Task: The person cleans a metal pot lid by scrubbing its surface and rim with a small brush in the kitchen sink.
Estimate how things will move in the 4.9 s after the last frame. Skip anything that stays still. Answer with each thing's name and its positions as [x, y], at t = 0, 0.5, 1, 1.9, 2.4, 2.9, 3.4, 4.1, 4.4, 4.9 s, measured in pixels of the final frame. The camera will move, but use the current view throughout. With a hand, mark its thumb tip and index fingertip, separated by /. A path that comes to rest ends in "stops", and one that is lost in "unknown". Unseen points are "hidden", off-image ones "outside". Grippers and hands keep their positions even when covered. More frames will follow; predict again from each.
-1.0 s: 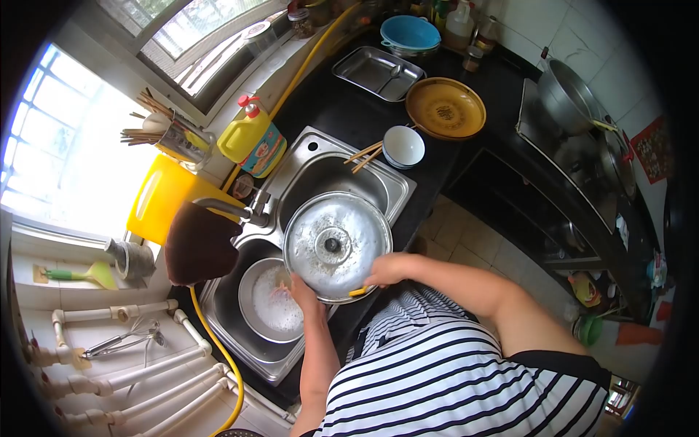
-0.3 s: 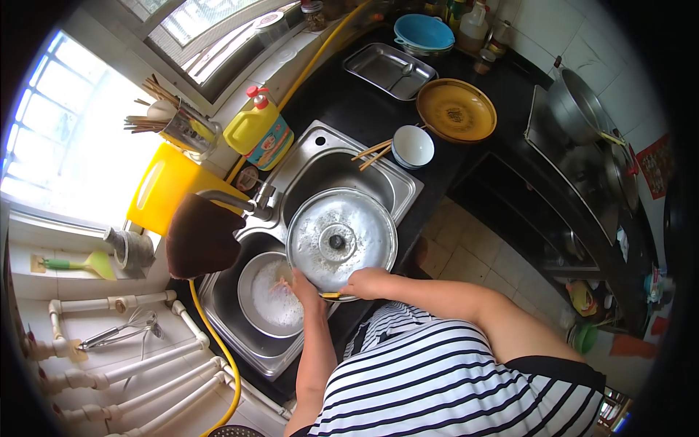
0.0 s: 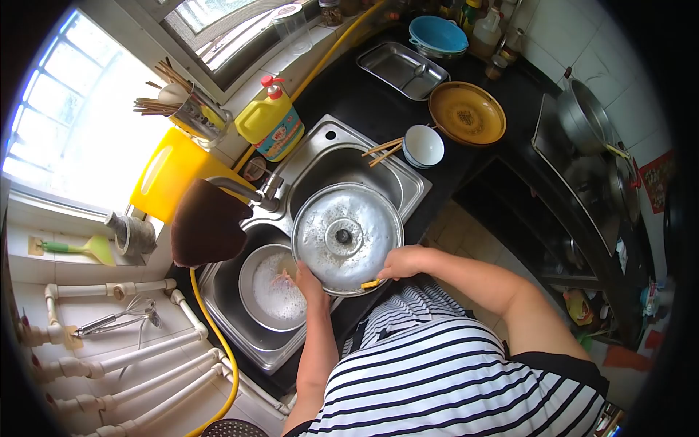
small yellow brush: [372, 283] [371, 283] [366, 285] [361, 282] [361, 282] [359, 283] [357, 283] [330, 287] [361, 284] [359, 284]
right hand: [379, 277]/[398, 278] [375, 276]/[397, 279] [373, 278]/[395, 279] [371, 278]/[387, 279] [369, 277]/[390, 281] [366, 280]/[385, 281] [365, 280]/[385, 282] [340, 284]/[353, 285] [367, 281]/[384, 283] [368, 285]/[381, 280]

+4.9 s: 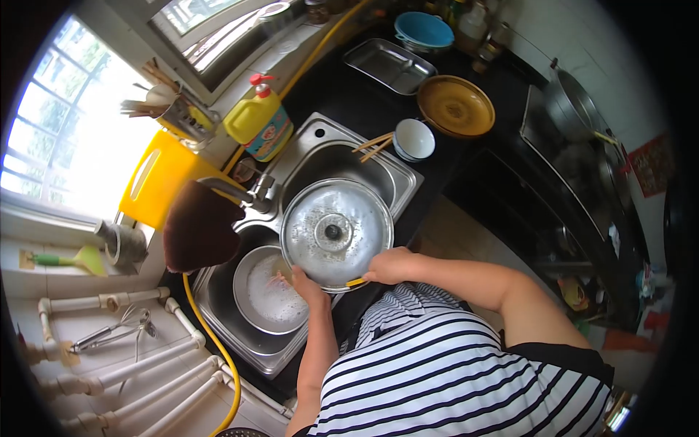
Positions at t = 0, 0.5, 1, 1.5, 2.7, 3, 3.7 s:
small yellow brush: [357, 281] [361, 277] [362, 277] [359, 277] [330, 285] [331, 286] [355, 280]
right hand: [366, 281]/[379, 276] [371, 276]/[384, 273] [370, 274]/[384, 271] [367, 273]/[380, 271] [337, 282]/[358, 288] [340, 281]/[357, 288] [361, 273]/[381, 278]

